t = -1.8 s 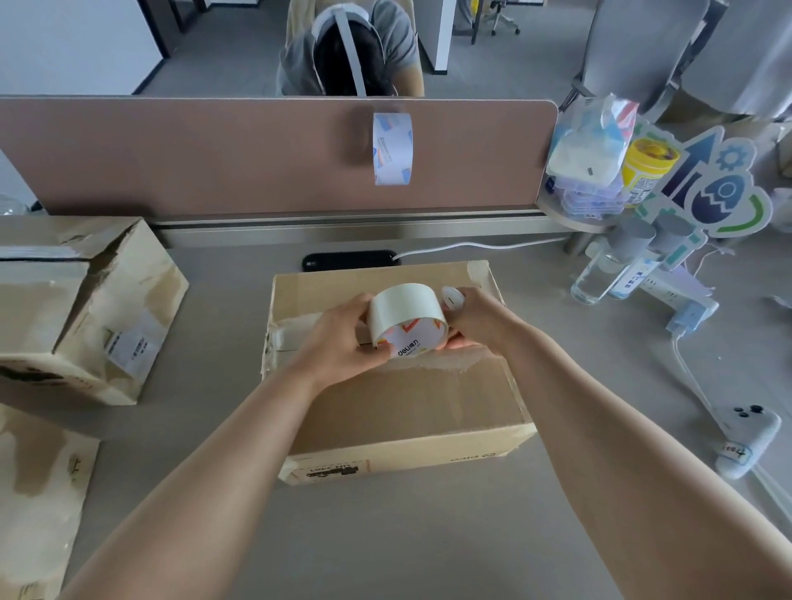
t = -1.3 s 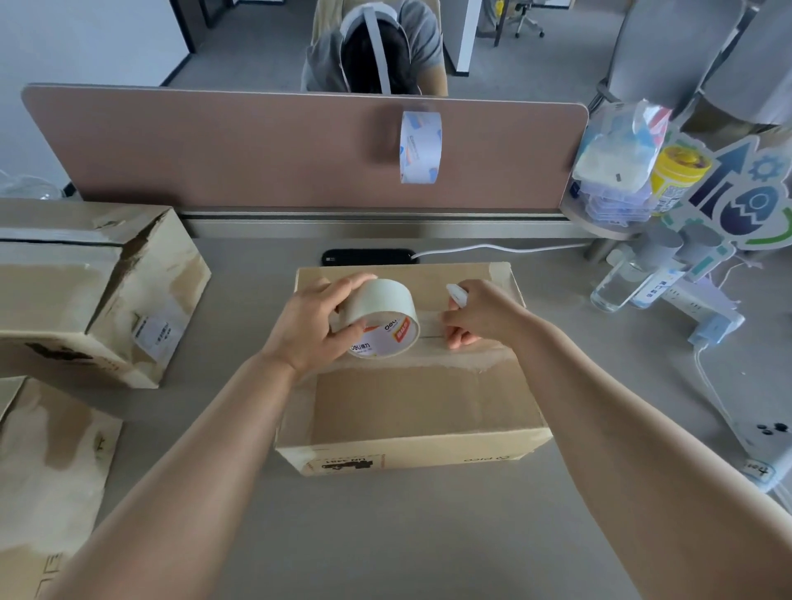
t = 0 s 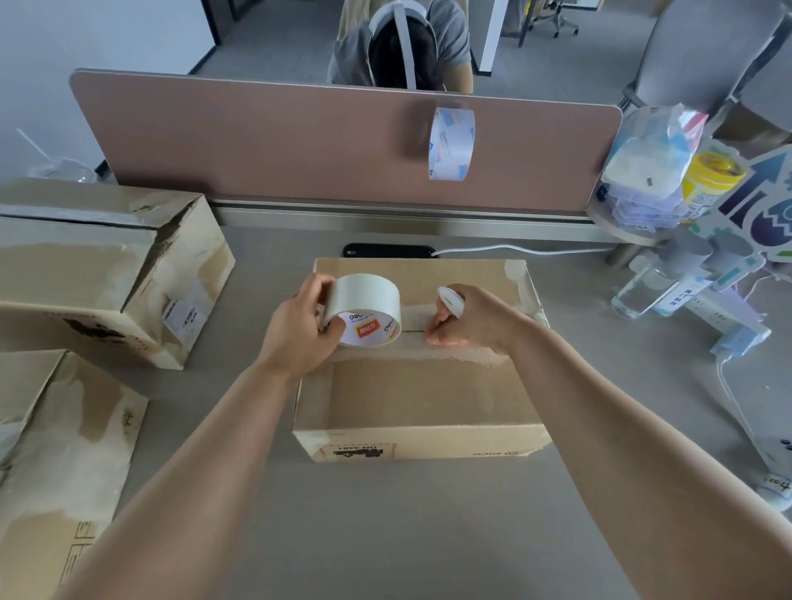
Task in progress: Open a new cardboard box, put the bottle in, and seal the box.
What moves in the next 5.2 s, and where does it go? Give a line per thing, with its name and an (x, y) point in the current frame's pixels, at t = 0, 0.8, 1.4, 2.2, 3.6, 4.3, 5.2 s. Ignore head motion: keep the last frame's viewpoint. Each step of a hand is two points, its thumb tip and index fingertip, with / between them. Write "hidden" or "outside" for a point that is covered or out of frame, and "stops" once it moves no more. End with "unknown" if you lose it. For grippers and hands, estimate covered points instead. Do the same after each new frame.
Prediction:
taped cardboard box: (423, 361) (423, 361) (423, 361) (423, 361) (435, 354) (492, 361) (501, 358)
roll of clear packing tape: (363, 310) (390, 315) (339, 324) (337, 324) (277, 364) (354, 401) (336, 429)
small white oval cutter: (450, 301) (429, 299) (427, 300) (388, 303) (329, 308) (402, 307) (409, 333)
left hand: (338, 317)/(334, 288) (354, 277)/(346, 326) (330, 280)/(307, 312) (325, 278)/(297, 320) (282, 326)/(253, 349) (362, 365)/(362, 387) (353, 392)/(342, 393)
right hand: (435, 344)/(444, 318) (417, 340)/(399, 315) (415, 328)/(418, 319) (379, 346)/(372, 323) (320, 333)/(320, 324) (388, 316)/(379, 319) (414, 342)/(405, 323)

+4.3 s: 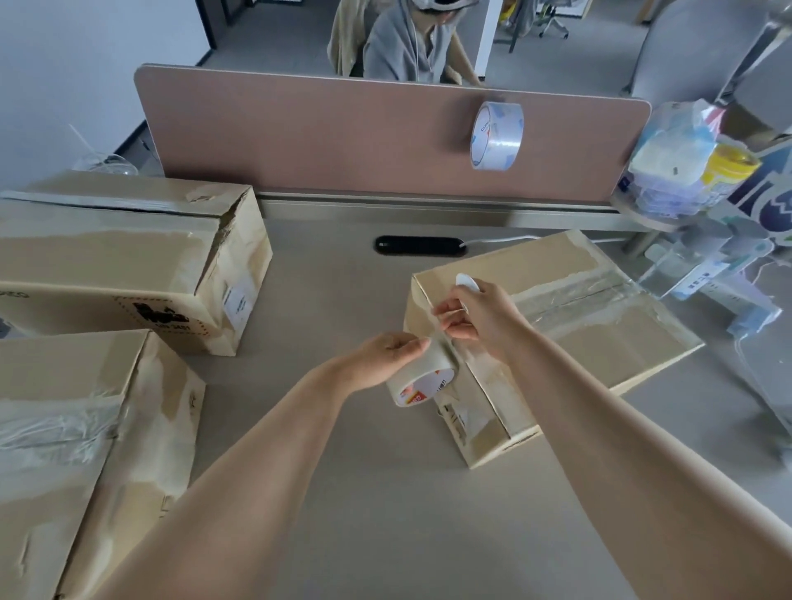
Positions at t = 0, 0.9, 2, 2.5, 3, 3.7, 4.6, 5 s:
taped cardboard box: (542, 336) (544, 337) (544, 337) (544, 337) (544, 337) (544, 337) (550, 342) (537, 357)
roll of clear packing tape: (421, 375) (400, 404) (359, 414) (358, 414) (325, 389) (336, 379) (350, 299) (333, 288)
small white oval cutter: (467, 285) (474, 308) (413, 369) (402, 372) (389, 357) (366, 325) (374, 290) (363, 278)
left hand: (430, 339)/(425, 362) (414, 368)/(402, 370) (398, 389)/(394, 390) (401, 381)/(395, 392) (366, 357)/(356, 366) (365, 332)/(362, 346) (360, 319)/(368, 318) (343, 318)/(361, 299)
right hand: (453, 294)/(445, 296) (479, 317)/(469, 300) (415, 368)/(431, 358) (415, 376)/(422, 363) (400, 363)/(397, 368) (363, 318)/(362, 312) (423, 277)/(425, 251) (413, 267)/(424, 247)

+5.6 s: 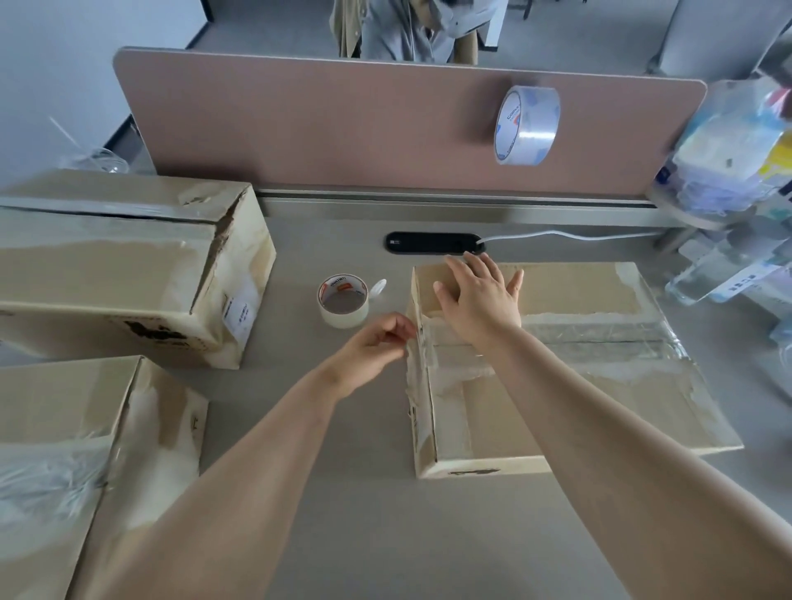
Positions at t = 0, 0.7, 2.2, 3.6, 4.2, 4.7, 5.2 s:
left hand: (404, 353)/(416, 340) (406, 346)/(411, 340) (413, 335)/(413, 335) (414, 335)/(413, 338) (412, 335)/(409, 337) (403, 343)/(402, 332) (403, 364)/(407, 335)
right hand: (438, 279)/(449, 251) (452, 285)/(460, 253) stops

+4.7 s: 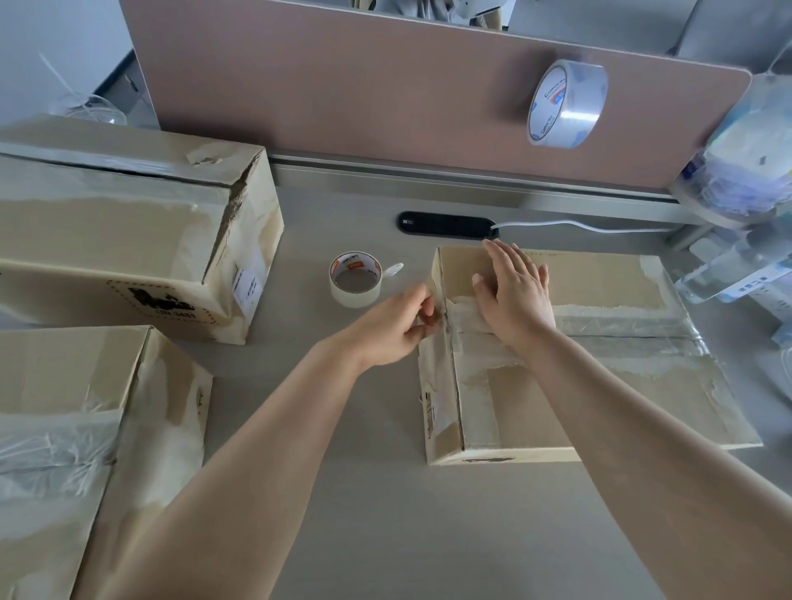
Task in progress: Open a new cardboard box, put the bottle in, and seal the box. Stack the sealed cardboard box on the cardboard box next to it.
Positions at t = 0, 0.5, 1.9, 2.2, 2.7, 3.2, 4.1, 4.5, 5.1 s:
taped cardboard box: (579, 355) (575, 358) (572, 354) (572, 355) (555, 349) (489, 339) (450, 345) (261, 252) (66, 333)
left hand: (424, 326)/(425, 315) (423, 348)/(430, 318) (436, 316)/(431, 329) (426, 321)/(430, 337) (427, 296)/(450, 334) (477, 306)/(442, 326) (352, 433)/(340, 424) unknown
right hand: (479, 271)/(488, 235) (477, 272)/(485, 237) (477, 273)/(482, 238) (476, 272)/(483, 240) (479, 274)/(487, 235) (600, 305)/(651, 262) (644, 332)/(651, 338) (431, 271)/(542, 242) outside

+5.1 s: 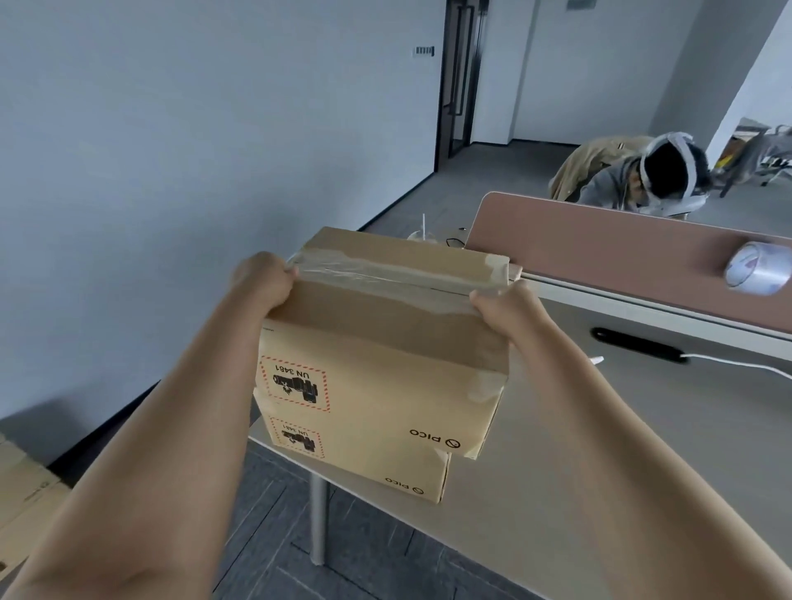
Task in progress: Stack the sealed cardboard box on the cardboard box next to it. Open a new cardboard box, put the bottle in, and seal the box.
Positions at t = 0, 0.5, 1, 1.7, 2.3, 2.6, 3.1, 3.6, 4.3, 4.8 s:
taped cardboard box: (386, 341) (375, 337) (368, 336) (407, 325) stops
cardboard box with loose flaps: (515, 273) (515, 273) (515, 273) (515, 273) (472, 284) (475, 283) (529, 289) (546, 293) (728, 347) outside
left hand: (291, 262)/(279, 277) (282, 262)/(267, 271) (319, 260)/(298, 246) (562, 278)/(549, 266) (504, 295)/(485, 281) (499, 290)/(497, 272) (572, 262)/(568, 239) (557, 250)/(537, 229) (641, 290)/(583, 292) (758, 380)/(730, 386)
right hand: (471, 293)/(488, 297) (452, 289)/(496, 288) (448, 288)/(498, 282) (589, 293)/(587, 281) (593, 321)/(582, 317) (578, 326)/(568, 323) (557, 314)/(554, 294) (611, 292)/(624, 307) outside outside

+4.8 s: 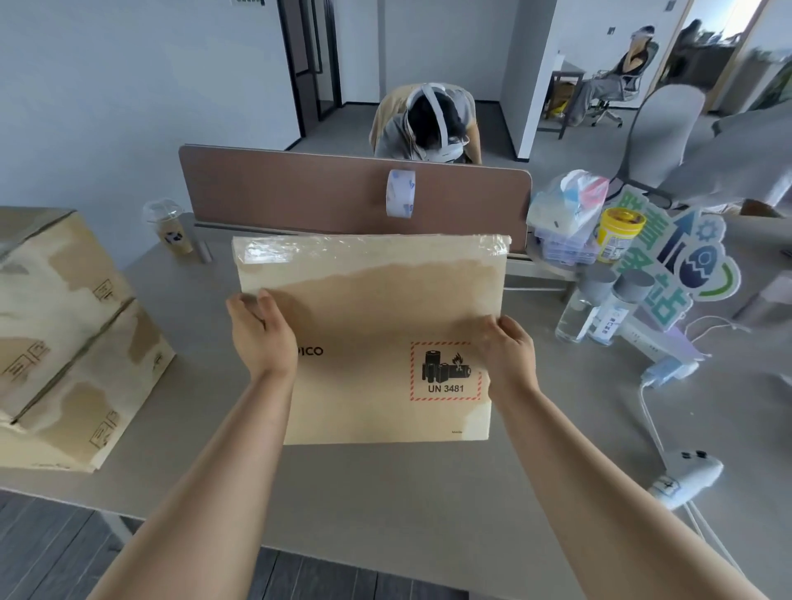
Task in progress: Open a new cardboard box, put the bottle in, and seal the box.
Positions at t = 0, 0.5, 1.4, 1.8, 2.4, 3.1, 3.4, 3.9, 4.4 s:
cardboard box with loose flaps: (374, 339) (395, 382) (343, 452) (348, 466) (362, 441) (359, 455) (376, 425) (385, 404) (380, 389)
left hand: (256, 290)/(259, 301) (274, 332)/(293, 343) (240, 490)/(254, 455) (272, 515)/(279, 456) (287, 489)/(295, 448) (328, 375)/(333, 347) (349, 336)/(346, 293) (359, 306)/(346, 300) (365, 314)/(351, 280)
right hand: (485, 322)/(489, 337) (531, 360)/(493, 379) (447, 497)/(444, 474) (384, 541)/(396, 474) (393, 515)/(409, 485) (414, 380)/(427, 345) (421, 353)/(431, 305) (420, 313)/(428, 309) (407, 319)/(415, 289)

